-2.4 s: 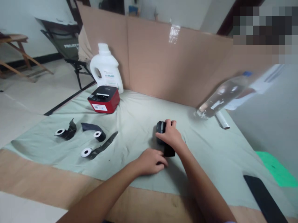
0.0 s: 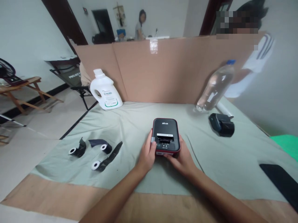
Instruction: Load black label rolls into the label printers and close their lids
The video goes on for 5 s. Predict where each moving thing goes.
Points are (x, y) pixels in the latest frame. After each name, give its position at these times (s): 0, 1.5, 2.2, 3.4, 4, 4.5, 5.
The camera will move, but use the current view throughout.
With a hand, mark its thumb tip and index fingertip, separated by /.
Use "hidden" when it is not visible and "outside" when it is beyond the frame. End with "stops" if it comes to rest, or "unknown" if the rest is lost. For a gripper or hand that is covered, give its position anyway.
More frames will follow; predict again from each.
black label roll: hidden hidden hidden hidden (162, 139) (162, 139) (153, 130)
left hand: (154, 140)/(152, 129) (151, 147)/(154, 143) (149, 149)/(152, 144) (150, 148)/(154, 145) (153, 124)/(155, 112) (162, 136)/(165, 135) (153, 133)/(155, 125)
right hand: (166, 153)/(174, 132) (167, 155)/(171, 140) (169, 156)/(170, 141) (168, 156)/(170, 140) (170, 155)/(170, 141) (170, 156)/(169, 142) (169, 156)/(168, 144)

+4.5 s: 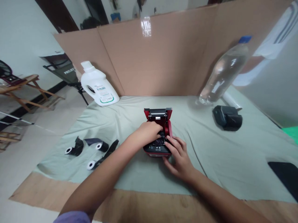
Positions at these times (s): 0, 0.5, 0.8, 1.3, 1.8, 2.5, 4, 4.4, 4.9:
black label roll: (92, 165) (92, 165) (92, 165) (92, 165) (92, 165) (118, 161) (155, 136) (155, 138) hidden
black label roll: (159, 137) (146, 129) (64, 157) (71, 163) (68, 163) stops
left hand: (159, 133)/(162, 133) (146, 133)/(149, 123) (70, 155)/(61, 160) (76, 161)/(71, 163) (87, 170)/(87, 159) (119, 168)/(119, 145) (155, 155)/(162, 150) (154, 158)/(161, 157) (156, 163)/(157, 160)
right hand: (167, 155)/(164, 142) (165, 155)/(164, 144) (164, 154)/(163, 143) (162, 154)/(163, 141) (162, 154)/(162, 142) (140, 163)/(133, 155) (161, 128)/(162, 133) (167, 110)/(166, 114) (169, 132)/(169, 119)

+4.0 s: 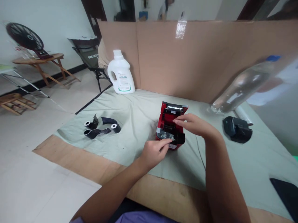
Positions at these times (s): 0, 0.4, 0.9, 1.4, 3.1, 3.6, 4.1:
red and black label printer: (170, 128) (171, 128) (171, 128) (171, 128) (163, 124) (120, 95) (119, 96)
left hand: (166, 144)/(173, 141) (166, 146)/(172, 145) (167, 150)/(169, 147) (161, 125)/(157, 124) (155, 123)/(156, 115) (112, 90)/(116, 90) (112, 92)/(114, 93)
right hand: (175, 121)/(175, 127) (185, 107)/(182, 111) (181, 128)/(183, 117) (180, 129)/(184, 117) (161, 141)/(173, 121) unknown

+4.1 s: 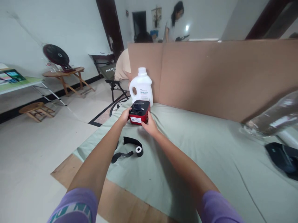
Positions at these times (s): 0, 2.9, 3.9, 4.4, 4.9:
small black label printer: (284, 159) (287, 163) (202, 152) (202, 151) (203, 156)
left hand: (132, 109)/(134, 109) (135, 177)/(138, 173) (198, 189)/(197, 173) (190, 172)/(188, 157) (192, 165)/(194, 150)
right hand: (139, 122)/(145, 110) (271, 148)/outside (191, 146)/(202, 139) (214, 143)/(212, 140) (215, 159)/(211, 146)

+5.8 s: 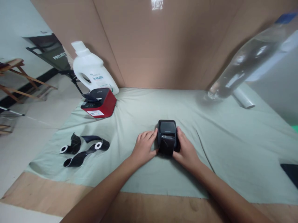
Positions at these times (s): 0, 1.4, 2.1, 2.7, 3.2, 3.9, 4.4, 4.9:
left hand: (157, 148)/(159, 129) (150, 143)/(158, 130) (149, 142)/(158, 130) (149, 142)/(158, 130) (148, 143)/(158, 130) (150, 145)/(157, 124) (152, 137)/(156, 116) (159, 126)/(164, 120)

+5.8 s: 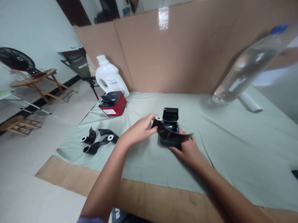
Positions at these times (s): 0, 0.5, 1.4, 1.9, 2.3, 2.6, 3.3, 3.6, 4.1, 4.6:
small black label printer: (170, 129) (170, 131) (170, 131) (167, 119) (167, 119) (167, 119) (167, 119) (167, 119) (165, 122) (164, 123)
black label roll: (112, 138) (112, 138) (114, 137) (152, 131) (164, 132) (161, 137) (169, 123) (169, 124) (169, 125) hidden
black label roll: (158, 123) (91, 158) (96, 153) (99, 150) stops
left hand: (156, 127)/(159, 119) (95, 159)/(90, 155) (116, 139)/(116, 138) (152, 127)/(154, 128) (171, 137)/(169, 125) (167, 140)/(164, 125) (173, 144)/(169, 153) (173, 145)/(168, 153) (173, 147)/(168, 155) (173, 150)/(165, 158)
right hand: (171, 145)/(178, 125) (171, 144)/(178, 125) (171, 144)/(177, 126) (178, 134)/(174, 116) (167, 132)/(160, 128) (167, 136)/(160, 134) (173, 124)/(171, 123) (172, 124)/(170, 124) (173, 118)/(176, 109) (176, 126)/(174, 128)

